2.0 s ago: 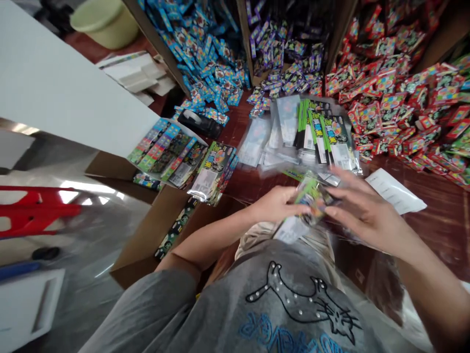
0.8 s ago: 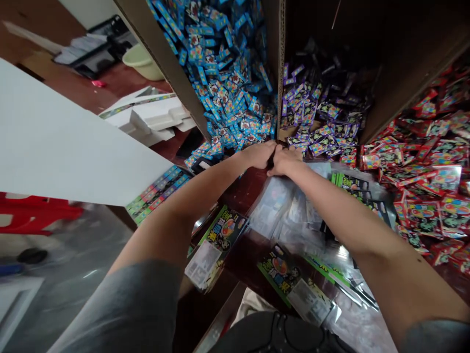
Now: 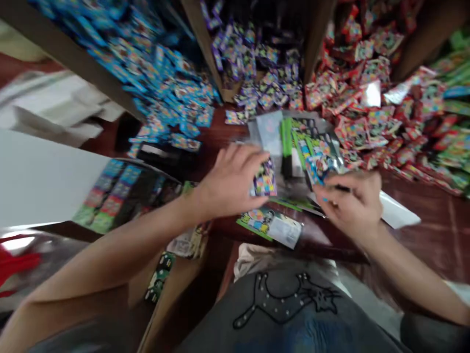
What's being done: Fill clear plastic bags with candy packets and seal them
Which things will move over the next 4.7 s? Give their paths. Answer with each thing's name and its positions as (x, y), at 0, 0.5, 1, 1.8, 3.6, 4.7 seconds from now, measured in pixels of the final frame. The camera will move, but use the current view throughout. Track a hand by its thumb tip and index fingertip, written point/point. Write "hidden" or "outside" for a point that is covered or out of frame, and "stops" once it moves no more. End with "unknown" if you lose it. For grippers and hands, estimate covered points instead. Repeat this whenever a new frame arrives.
clear bag with green and black print: (270, 225) (270, 225) (270, 225) (270, 225) (270, 225) (294, 235)
blue candy packet: (257, 186) (349, 247) (369, 248) (363, 237) (363, 237) (343, 247)
purple candy packet: (267, 178) (358, 242) (364, 232) (381, 240) (381, 240) (355, 255)
green candy packet: hidden hidden hidden outside (422, 255) (426, 257)
left hand: (264, 194)/(269, 157) (336, 255)/(346, 223) (353, 249)/(367, 235) (448, 179)/(437, 177) unknown
right hand: (314, 190)/(311, 192) (341, 258)/(374, 216) (453, 217)/outside (453, 242)/(461, 217) (406, 261)/(415, 230) (338, 261)/(338, 235)

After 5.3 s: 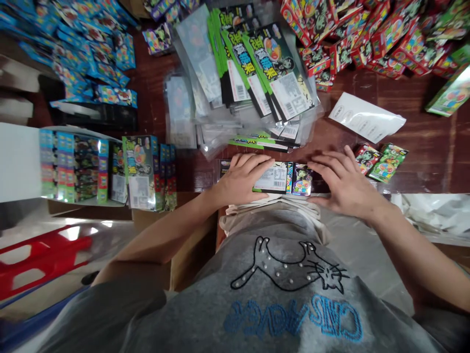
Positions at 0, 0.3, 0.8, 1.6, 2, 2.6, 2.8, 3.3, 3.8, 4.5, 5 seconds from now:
clear bag with green and black print: (261, 176) (263, 178) (270, 171) (272, 172) (272, 168) (278, 168) (277, 168) (285, 174) (308, 187) (313, 191) (314, 193)
green candy packet: (389, 164) (389, 164) (383, 169) (322, 175) (325, 171) (327, 166) (326, 166) (331, 173) (322, 156) hidden hidden
red candy packet: (366, 158) (366, 158) (367, 161) (311, 171) (312, 167) (318, 163) hidden hidden hidden hidden hidden
left hand: (268, 194)/(274, 163) (271, 195)/(279, 166) (277, 190)/(280, 159) (280, 191)/(285, 157) (280, 189)/(287, 155) (286, 189)/(294, 152) (285, 187)/(293, 150) (294, 191)/(301, 152) (305, 170)/(302, 146) (313, 160)/(314, 155) (323, 163)/(322, 164)
right hand: (301, 201)/(299, 164) (302, 196)/(296, 169) (341, 188)/(368, 142) (307, 198)/(304, 160) (329, 189)/(324, 156) (327, 186)/(318, 152) (328, 183)/(322, 148) (329, 195)/(324, 150) (329, 168)/(326, 157) (338, 172)/(338, 160) (341, 166)/(337, 170)

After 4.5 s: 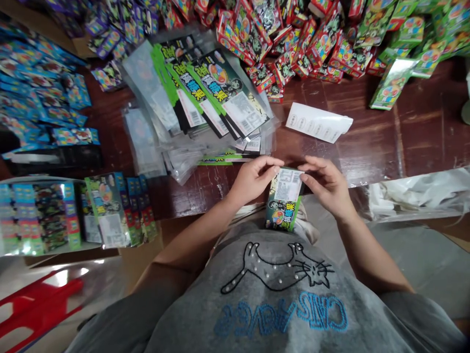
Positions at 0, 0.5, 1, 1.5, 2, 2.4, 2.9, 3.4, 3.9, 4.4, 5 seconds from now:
clear bag with green and black print: (284, 199) (286, 201) (290, 193) (290, 193) (290, 193) (290, 193) (292, 191) (290, 204) (275, 200) (264, 208) (258, 223)
white sticker sheet: (319, 123) (319, 123) (322, 117) (334, 120) (330, 127) (331, 134) (319, 132) stops
left hand: (279, 170)/(281, 164) (289, 171)/(288, 171) (304, 151)/(310, 125) (328, 118)/(328, 106) (328, 100)/(311, 115) (327, 109)/(318, 117) (302, 158)/(303, 151) (289, 178)/(293, 169) (266, 180)/(262, 156) (253, 213)/(245, 193) (254, 214)/(248, 193)
right hand: (302, 178)/(301, 166) (304, 172)/(303, 176) (326, 128)/(336, 115) (355, 117)/(352, 114) (365, 110)/(353, 128) (361, 119)/(355, 118) (359, 138)/(358, 137) (299, 182)/(295, 145) (302, 186)/(318, 143) (286, 195)/(320, 156) (279, 199)/(303, 163)

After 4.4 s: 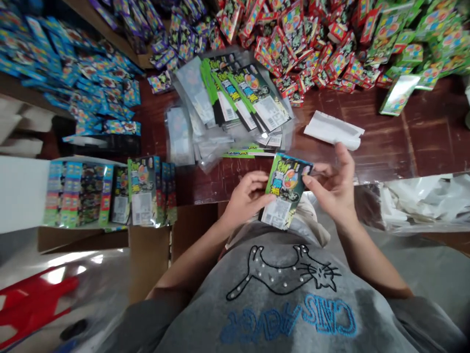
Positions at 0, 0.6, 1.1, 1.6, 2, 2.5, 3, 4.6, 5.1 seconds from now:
clear bag with green and black print: (285, 191) (279, 205) (275, 207) (275, 208) (278, 215) (270, 222) (127, 180) (121, 184) (121, 184)
left hand: (274, 196)/(267, 179) (275, 197)/(270, 178) (271, 180)/(270, 175) (276, 179)/(275, 180) (280, 191)/(279, 186) (274, 193)/(275, 189) (167, 188)/(109, 164) (249, 167)/(252, 165) (141, 133)/(135, 118)
right hand: (307, 178)/(341, 142) (298, 185)/(324, 150) (291, 187)/(309, 149) (291, 184)/(307, 143) (300, 190)/(302, 179) (284, 197)/(283, 190) (195, 153)/(180, 110) (267, 158)/(263, 142) (242, 159)/(253, 154)

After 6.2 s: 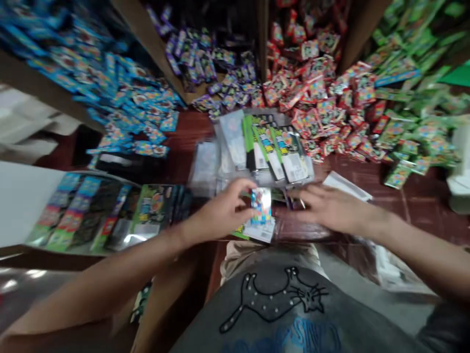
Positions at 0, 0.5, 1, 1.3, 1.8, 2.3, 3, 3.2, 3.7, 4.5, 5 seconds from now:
clear bag with green and black print: (253, 228) (253, 228) (253, 228) (253, 228) (253, 228) (253, 228) (253, 222) (260, 223) (270, 224) (280, 224) (286, 225)
blue candy packet: (261, 205) (313, 219) (313, 219) (313, 219) (313, 219) (313, 219) (313, 219) (313, 219) (313, 219) (310, 227) hidden
purple candy packet: (296, 201) (317, 214) (317, 214) (317, 214) (317, 214) (317, 214) (317, 214) (317, 214) (319, 218) (321, 227) (308, 224)
green candy packet: (398, 176) (407, 171) (404, 181) (401, 201) (394, 219) (373, 225) (365, 218) (362, 219) (368, 219) stops
red candy packet: hidden hidden hidden hidden (365, 230) (348, 220) (349, 214) (349, 214) (349, 214) (349, 214) (346, 217)
left hand: (257, 211)/(255, 192) (308, 196)/(313, 190) (371, 153)/(380, 134) (357, 152)/(375, 130) (344, 243)/(361, 210) (339, 231)/(346, 201) (250, 231)/(271, 218) (262, 238)/(277, 217) (283, 244)/(281, 209) (291, 244)/(295, 211) (295, 242)/(300, 212)
right hand: (309, 205)/(288, 209) (393, 178)/(402, 154) (392, 187)/(409, 159) (395, 195)/(411, 199) (386, 235)/(391, 203) (370, 214)/(398, 213) (349, 231)/(346, 212) (345, 241)/(342, 212) (304, 230)/(298, 207) (331, 239)/(319, 222) (334, 240)/(334, 204)

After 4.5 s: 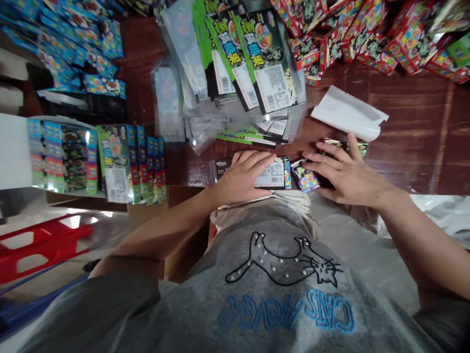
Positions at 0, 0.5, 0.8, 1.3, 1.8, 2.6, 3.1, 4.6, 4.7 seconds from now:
white sticker sheet: (350, 113) (350, 113) (350, 113) (350, 113) (350, 113) (350, 113) (350, 113) (350, 113) (345, 103)
clear bag with green and black print: (256, 172) (263, 172) (264, 171) (267, 167) (268, 166) (293, 188) (286, 191) (302, 186) (305, 185)
purple candy packet: (305, 175) (292, 172) (293, 171) hidden hidden hidden hidden hidden hidden
green candy packet: (358, 149) (358, 149) (358, 149) (335, 157) (306, 172) (313, 153) hidden hidden hidden
red candy packet: (334, 146) (330, 157) (311, 177) (300, 169) hidden hidden hidden hidden hidden
left hand: (270, 192)/(276, 157) (275, 191)/(282, 158) (277, 190)/(285, 157) (278, 186)/(287, 152) (280, 184)/(290, 151) (298, 168)/(293, 137) (281, 164)/(280, 157) (309, 159)/(310, 157) (322, 149)/(325, 144)
right hand: (315, 187)/(302, 168) (317, 188)/(323, 143) (311, 192)/(301, 174) (327, 181)/(321, 149) (298, 187)/(291, 160) (313, 168)/(315, 150) (302, 174)/(308, 163) (377, 99)/(370, 91) (369, 85)/(365, 83)

